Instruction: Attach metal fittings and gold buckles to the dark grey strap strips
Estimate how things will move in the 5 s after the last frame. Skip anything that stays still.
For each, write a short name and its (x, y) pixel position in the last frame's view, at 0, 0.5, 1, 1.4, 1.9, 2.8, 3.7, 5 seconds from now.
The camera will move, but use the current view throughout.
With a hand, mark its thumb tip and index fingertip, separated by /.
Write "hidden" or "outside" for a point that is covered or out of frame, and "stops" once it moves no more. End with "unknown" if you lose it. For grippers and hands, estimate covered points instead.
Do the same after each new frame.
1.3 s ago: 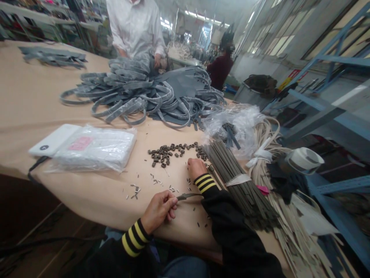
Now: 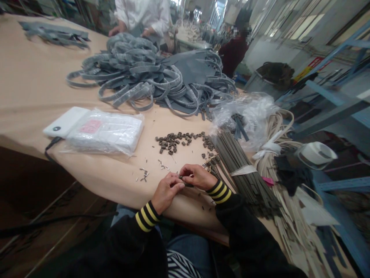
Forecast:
dark grey strap strip with gold buckle: (184, 182) (185, 182) (190, 183) (190, 186) (188, 187) (197, 186) (194, 186) (193, 190)
small dark ring fitting: hidden (183, 179) (193, 185) (192, 187) (188, 187) (184, 190) (190, 190) (192, 190)
left hand: (183, 185)/(184, 189) (184, 186)/(184, 189) (185, 184)/(182, 188) (185, 187)/(182, 191) (186, 188)/(183, 191) (187, 195)/(187, 188) (187, 192)/(185, 191) (188, 190)/(186, 191)
right hand: (184, 179)/(180, 178) (186, 179)/(182, 179) (198, 187)/(194, 188) (196, 187)/(190, 186) (190, 188)/(186, 186) (187, 190)/(191, 189) (195, 188)/(188, 181) (196, 191)/(193, 192)

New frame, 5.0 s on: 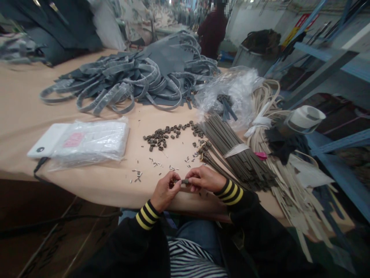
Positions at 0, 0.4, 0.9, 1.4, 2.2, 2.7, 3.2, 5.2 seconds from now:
dark grey strap strip with gold buckle: (186, 181) (185, 184) (183, 187) (186, 184) (189, 184) (212, 156) (224, 155) hidden
left hand: (180, 182)/(179, 183) (180, 183)/(179, 185) (178, 182)/(180, 185) (182, 179)/(184, 181) (191, 186)/(191, 186) (185, 171)/(189, 164) (188, 171)/(189, 168) (58, 174)/(43, 169)
right hand: (189, 181)/(186, 183) (187, 186)/(189, 189) (183, 187)/(189, 193) (186, 186)/(191, 188) (194, 185)/(197, 188) (205, 160)/(212, 146) (224, 160)/(222, 161) (151, 178)/(148, 173)

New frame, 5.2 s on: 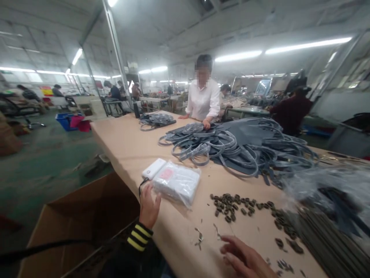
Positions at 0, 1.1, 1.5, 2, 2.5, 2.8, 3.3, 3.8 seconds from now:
clear plastic bag of white items with pink label: (176, 182) (196, 202) (198, 203) (199, 203) (201, 206) (201, 205) (201, 208) (200, 209)
left hand: (159, 193)/(155, 185) (174, 221)/(175, 219) (177, 229)/(180, 225) (181, 232)/(182, 238) (173, 180)/(173, 182) (176, 181)/(172, 186) (172, 181)/(170, 185) (170, 178)/(167, 185)
right hand: (227, 254)/(220, 242) (223, 220)/(227, 225) (227, 219)/(230, 223) (232, 219)/(234, 223) (235, 218)/(236, 220) (237, 217)/(237, 219) (241, 220)/(241, 221) (234, 208)/(234, 205)

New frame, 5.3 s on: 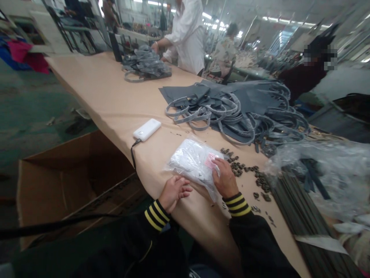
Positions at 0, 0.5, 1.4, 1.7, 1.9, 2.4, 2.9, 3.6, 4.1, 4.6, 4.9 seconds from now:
left hand: (187, 178)/(185, 180) (189, 168)/(186, 176) (199, 179)/(196, 182) (199, 179)/(199, 191) (200, 183)/(200, 195) (202, 191)/(198, 184) (207, 189)/(204, 194) (208, 186)/(203, 196) (208, 189)/(205, 196) (207, 190)/(201, 192) (206, 191)/(202, 197)
right hand: (215, 170)/(210, 162) (193, 161)/(193, 153) (193, 161)/(194, 152) (193, 161)/(194, 152) (193, 161)/(194, 152) (194, 161)/(194, 153) (194, 161)/(194, 153) (203, 161)/(201, 157) (205, 162)/(202, 157) (227, 178)/(225, 180) (214, 202)/(214, 196)

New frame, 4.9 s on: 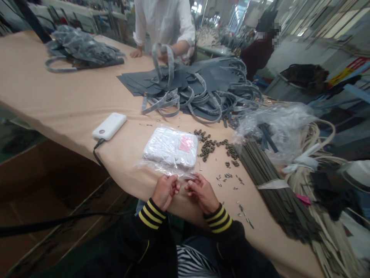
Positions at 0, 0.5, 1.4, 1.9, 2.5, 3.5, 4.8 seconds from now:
clear plastic bag of white items with pink label: (170, 151) (171, 153) (176, 150) (177, 150) (176, 150) (178, 150) (179, 150)
left hand: (180, 175)/(177, 181) (179, 159)/(180, 150) (160, 155)/(156, 146) (166, 161)/(164, 154) (171, 168)/(172, 170) (169, 159)/(171, 155) (175, 152)/(174, 148)
right hand: (189, 182)/(190, 177) (190, 177)/(191, 187) (184, 180)/(183, 173) (186, 168)/(187, 165) (179, 168)/(179, 173) (172, 171)/(171, 171) (172, 176)/(172, 188)

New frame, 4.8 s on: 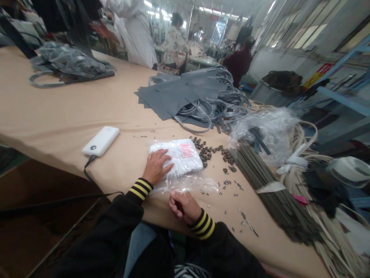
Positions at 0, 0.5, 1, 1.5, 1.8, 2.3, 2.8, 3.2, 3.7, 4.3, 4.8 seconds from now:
left hand: (172, 163)/(171, 159) (171, 163)/(171, 159) (171, 163)/(171, 159) (173, 164)/(172, 160) (172, 164)/(172, 159) (172, 163)/(172, 158) (172, 162)/(172, 158) (171, 162)/(172, 157) (171, 162)/(172, 158) (179, 196)/(181, 182) (179, 182)/(180, 183)
right hand: (171, 190)/(173, 203) (167, 188)/(166, 192) (170, 185)/(168, 199) (172, 191)/(170, 206) (161, 192)/(162, 205) (161, 185)/(160, 193) (163, 198)/(160, 212) (164, 204)/(162, 215) (176, 193)/(175, 207) (183, 193)/(178, 181) (185, 191)/(177, 181)

